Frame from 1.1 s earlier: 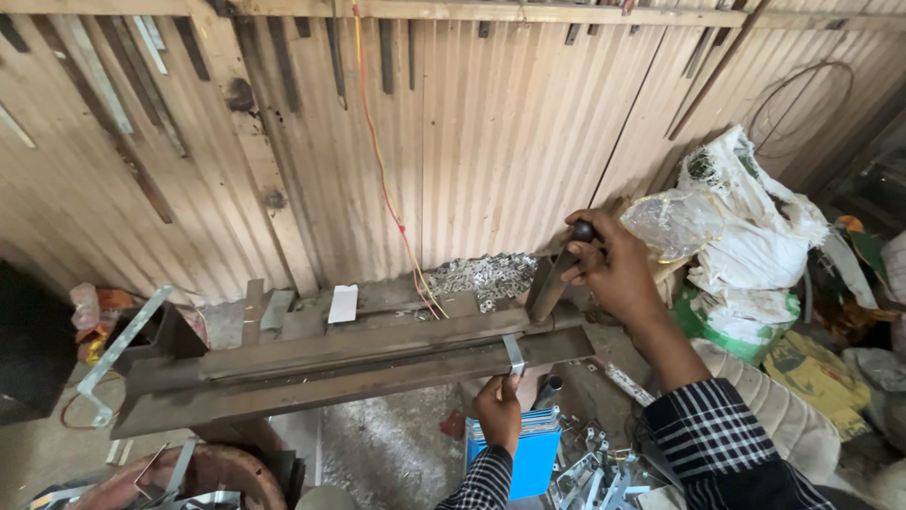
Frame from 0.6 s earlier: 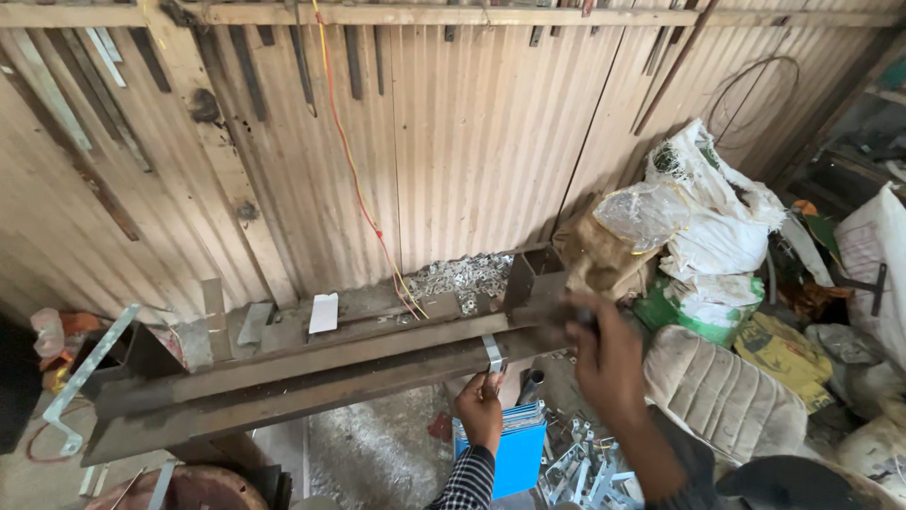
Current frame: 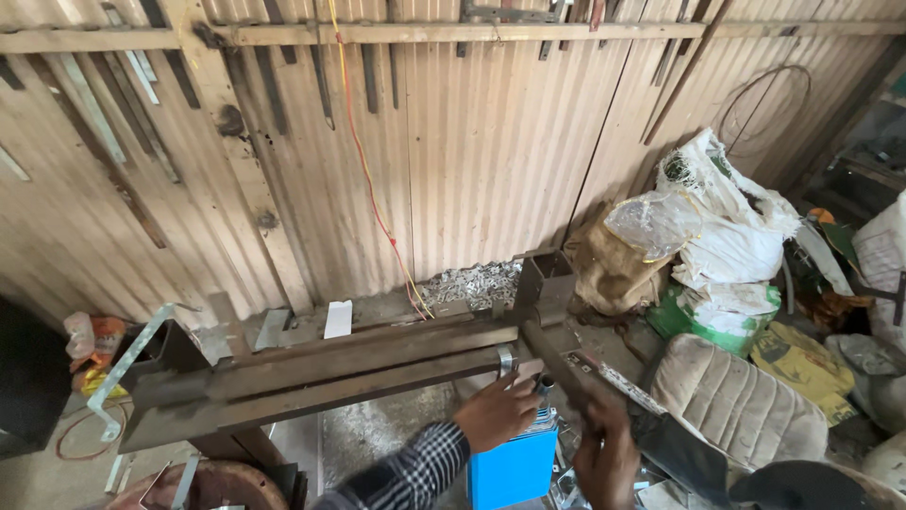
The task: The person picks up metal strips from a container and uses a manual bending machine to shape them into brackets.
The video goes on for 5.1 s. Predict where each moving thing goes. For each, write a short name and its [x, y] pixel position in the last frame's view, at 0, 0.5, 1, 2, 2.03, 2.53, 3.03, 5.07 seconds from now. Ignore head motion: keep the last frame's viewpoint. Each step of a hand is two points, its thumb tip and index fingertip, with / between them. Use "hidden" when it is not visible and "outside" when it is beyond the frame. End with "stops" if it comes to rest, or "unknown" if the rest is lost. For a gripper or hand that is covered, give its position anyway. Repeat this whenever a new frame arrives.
bending machine lever handle: [562, 374] [540, 284] [534, 285] [536, 287] [538, 290] [563, 396] [533, 285] hidden
galvanized metal strip: [507, 363] [505, 363] [531, 396] [498, 366] [499, 368] [510, 386] [528, 405] hidden
left hand: [519, 418]/[523, 411] [534, 423]/[543, 418] [518, 430]/[527, 424] [503, 392]/[509, 391] [502, 392]/[509, 391] [511, 410]/[499, 393] [538, 436]/[532, 442] outside
right hand: [588, 415]/[594, 402] [548, 258]/[554, 234] [545, 260]/[548, 236] [548, 264]/[551, 238] [549, 266]/[553, 240] [588, 447]/[595, 438] [545, 260]/[545, 237] unknown

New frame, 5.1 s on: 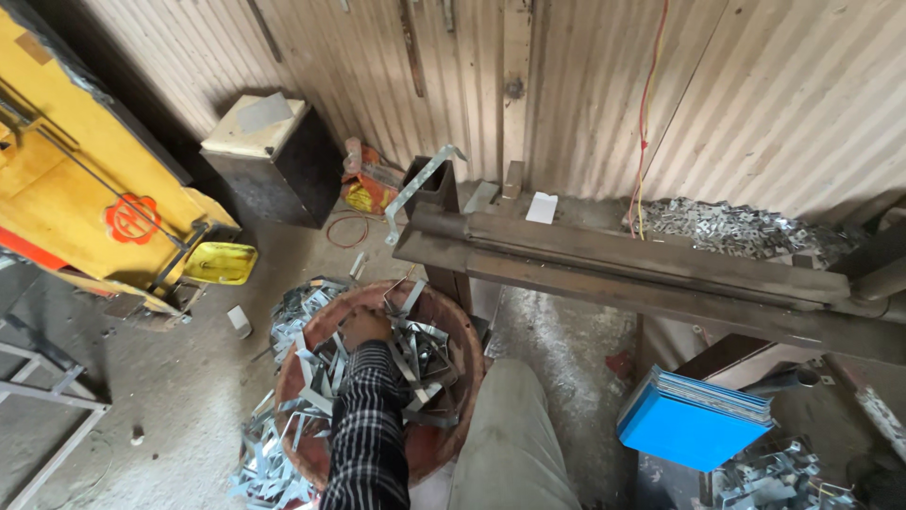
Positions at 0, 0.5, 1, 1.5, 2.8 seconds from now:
galvanized metal strip: hidden [426, 342] [430, 331] [730, 355] [749, 339]
left hand: [381, 305]/[363, 304] [430, 344]/[428, 339] [443, 379]/[447, 370] [704, 403]/[711, 411] [727, 362]/[731, 356]

